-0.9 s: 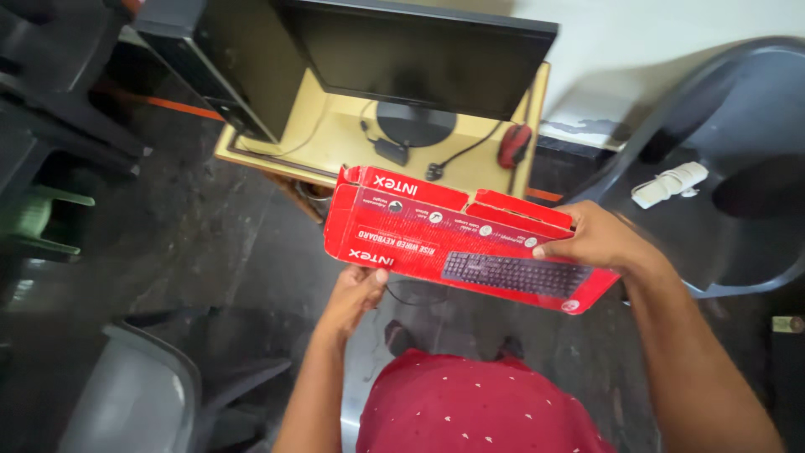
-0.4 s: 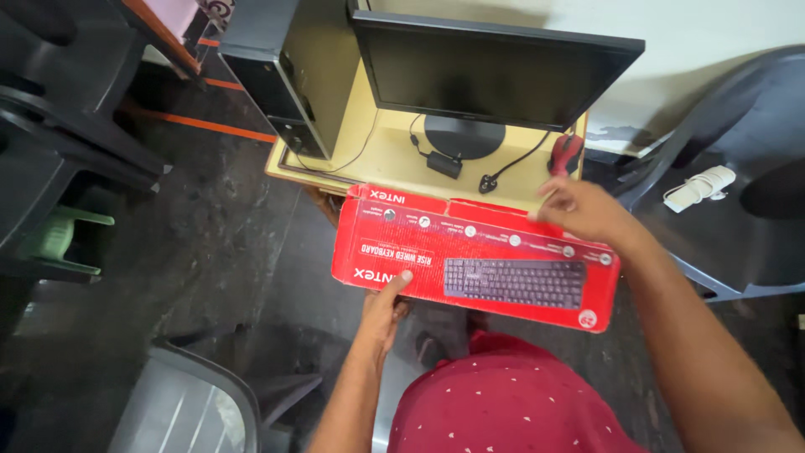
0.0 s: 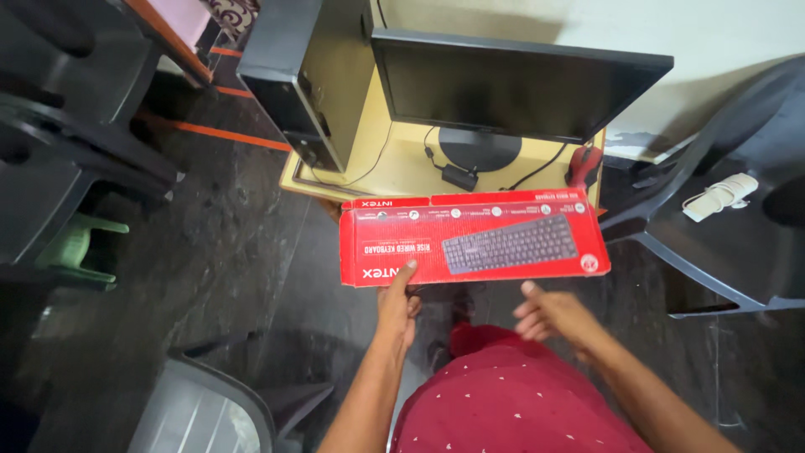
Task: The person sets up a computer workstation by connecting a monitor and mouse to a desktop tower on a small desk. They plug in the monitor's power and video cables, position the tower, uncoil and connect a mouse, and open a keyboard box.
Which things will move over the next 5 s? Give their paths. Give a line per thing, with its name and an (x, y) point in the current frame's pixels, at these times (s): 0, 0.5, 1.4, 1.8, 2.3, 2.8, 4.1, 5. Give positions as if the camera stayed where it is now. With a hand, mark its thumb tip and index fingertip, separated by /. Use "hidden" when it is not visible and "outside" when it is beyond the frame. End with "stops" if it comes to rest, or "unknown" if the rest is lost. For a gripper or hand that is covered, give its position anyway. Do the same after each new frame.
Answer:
red Intex keyboard box: (473, 238) (502, 220) (564, 214) (545, 214) (522, 205) (514, 220) (537, 297) (536, 244)
black power adapter: (459, 177) (459, 177) (445, 178) (419, 174) (391, 168) stops
thin black keyboard cable: hidden hidden hidden hidden hidden hidden (448, 212) (377, 197)
left hand: (412, 265)/(407, 265) (444, 232)/(441, 239) (441, 200)/(443, 195) (424, 181)/(427, 173) (387, 174)/(391, 169) (428, 189)/(433, 192) (422, 210)/(426, 207) (330, 201)/(333, 205)
right hand: (529, 285)/(522, 315) (518, 245)/(514, 249) (569, 238)/(573, 232) (552, 236)/(554, 232) (531, 225)/(532, 221) (526, 259)/(524, 255) (548, 295)/(548, 281) (564, 235)/(561, 234)

